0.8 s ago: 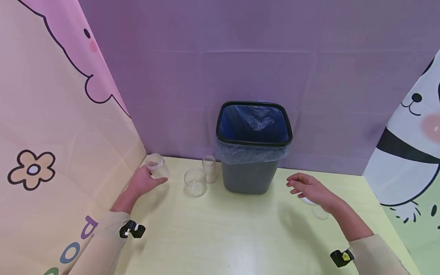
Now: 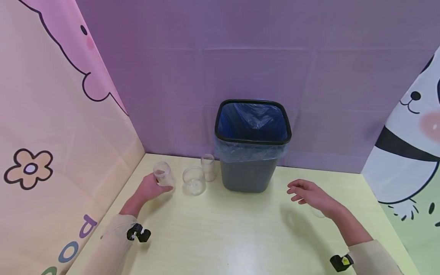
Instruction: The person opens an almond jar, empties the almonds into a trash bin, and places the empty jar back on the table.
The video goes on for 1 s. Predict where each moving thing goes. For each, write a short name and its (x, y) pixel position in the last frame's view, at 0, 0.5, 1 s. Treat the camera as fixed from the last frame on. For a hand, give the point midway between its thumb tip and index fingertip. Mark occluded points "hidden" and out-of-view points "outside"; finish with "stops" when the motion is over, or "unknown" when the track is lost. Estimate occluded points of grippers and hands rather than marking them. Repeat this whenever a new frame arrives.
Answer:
right hand: (281, 186) (271, 192) (257, 205)

